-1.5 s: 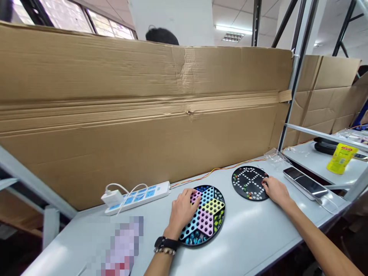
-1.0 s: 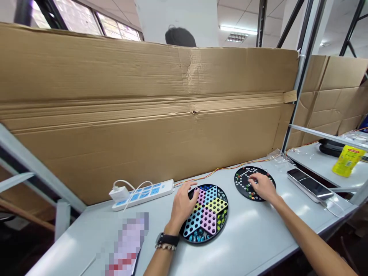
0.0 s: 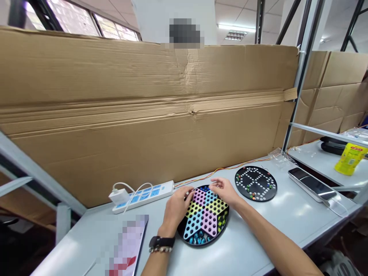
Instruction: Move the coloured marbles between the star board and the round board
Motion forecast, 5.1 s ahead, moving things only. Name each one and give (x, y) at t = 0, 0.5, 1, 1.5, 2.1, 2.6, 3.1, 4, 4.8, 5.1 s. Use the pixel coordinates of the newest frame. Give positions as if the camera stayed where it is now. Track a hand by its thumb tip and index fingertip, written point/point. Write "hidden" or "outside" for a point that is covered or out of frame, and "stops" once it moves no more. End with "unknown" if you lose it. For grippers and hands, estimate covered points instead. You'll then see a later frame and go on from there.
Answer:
red glass marble: hidden hidden hidden (244, 169) (235, 170) (209, 195) hidden hidden hidden hidden
left hand: (193, 192)/(196, 192) (188, 194)/(191, 193) (189, 194)/(191, 193) (189, 194)/(191, 194) (193, 193)/(196, 190) (206, 198)/(212, 195) unknown
right hand: (205, 190)/(210, 183) (239, 171)/(237, 168) (263, 173)/(258, 172) (245, 170)/(242, 170) (232, 170)/(231, 173) (204, 197)/(207, 195) (212, 188)/(216, 180) (238, 176)/(235, 176) (245, 188)/(248, 187) (252, 199)/(254, 197)

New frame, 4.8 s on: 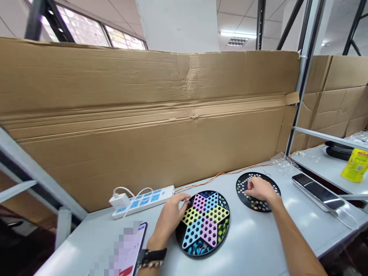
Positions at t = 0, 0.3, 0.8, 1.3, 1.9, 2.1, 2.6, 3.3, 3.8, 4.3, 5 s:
red glass marble: hidden (253, 204) (235, 186) (200, 195) (189, 202) hidden hidden hidden hidden hidden hidden
green glass marbles: hidden hidden hidden hidden hidden hidden hidden (238, 192) (237, 190) (180, 225) hidden
left hand: (188, 200)/(191, 200) (187, 203)/(190, 201) (194, 199)/(198, 195) (199, 199)/(203, 196) (183, 202)/(191, 201) (186, 202)/(191, 203) (187, 200)/(191, 201) (189, 198)/(194, 199) (187, 198)/(195, 197) (174, 196)/(182, 191) (182, 195)/(188, 192)
right hand: (247, 193)/(250, 193) (255, 206)/(256, 204) (234, 191)/(234, 191) (212, 200)/(215, 191) (228, 184)/(229, 181) (240, 175)/(242, 175) (246, 199)/(246, 193) (239, 195)/(237, 195) (237, 192)/(236, 191) (176, 234)/(181, 234) (267, 194)/(267, 192)

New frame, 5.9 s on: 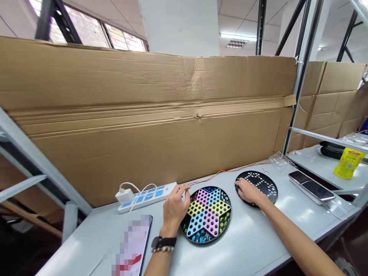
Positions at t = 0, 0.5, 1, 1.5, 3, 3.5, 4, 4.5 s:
orange glass marble: hidden hidden hidden hidden hidden (262, 205) (257, 204) (251, 202)
green glass marbles: (238, 184) (239, 184) (216, 198) (186, 216) hidden hidden hidden hidden
green glass marble: hidden hidden hidden hidden (236, 180) (188, 217) hidden hidden
left hand: (185, 191)/(190, 189) (185, 191)/(190, 188) (185, 190)/(190, 188) (178, 190)/(182, 187) (181, 190)/(185, 187) stops

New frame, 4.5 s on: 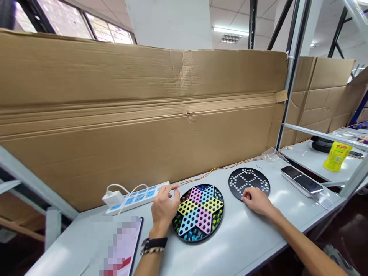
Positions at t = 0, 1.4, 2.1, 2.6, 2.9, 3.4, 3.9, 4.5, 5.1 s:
round black perforated board with printed face: (249, 185) (249, 185) (245, 181) (201, 208) stops
left hand: (175, 189)/(179, 187) (171, 190)/(176, 187) (175, 190)/(179, 188) (182, 186)/(185, 185) (184, 193)/(185, 191) (187, 197)/(189, 190) (191, 200)/(190, 189) (192, 199)/(190, 190) (185, 197)/(185, 197)
right hand: (245, 198)/(244, 202) (183, 215)/(184, 218) (236, 187)/(236, 193) (212, 175)/(218, 183) (209, 191)/(212, 188) (211, 188)/(210, 187) (207, 212)/(206, 188) (211, 224)/(205, 186) (211, 195)/(213, 190)

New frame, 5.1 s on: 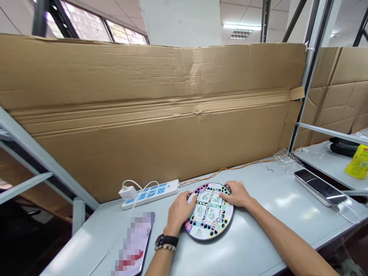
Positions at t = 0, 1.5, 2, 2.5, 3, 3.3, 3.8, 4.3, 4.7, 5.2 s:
round black perforated board with printed face: (209, 210) (257, 167) (264, 187) stops
right hand: (219, 195)/(222, 190) (246, 177)/(258, 183) (234, 199)/(232, 195) (227, 203)/(222, 203) (224, 200)/(221, 202) (224, 198)/(223, 200) (225, 197)/(223, 196) (225, 197)/(223, 199) (223, 196)/(225, 197) (223, 192)/(224, 194)

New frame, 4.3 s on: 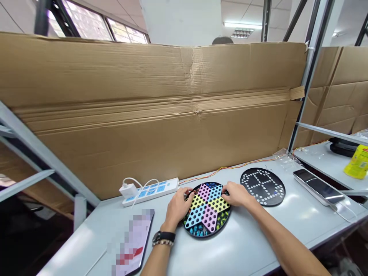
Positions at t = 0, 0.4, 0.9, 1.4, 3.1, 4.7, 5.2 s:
right hand: (224, 196)/(222, 198) (222, 195)/(224, 196) (222, 191)/(223, 193) (223, 187)/(223, 188) (223, 195)/(222, 192) (224, 198)/(225, 196) (224, 199)/(224, 199)

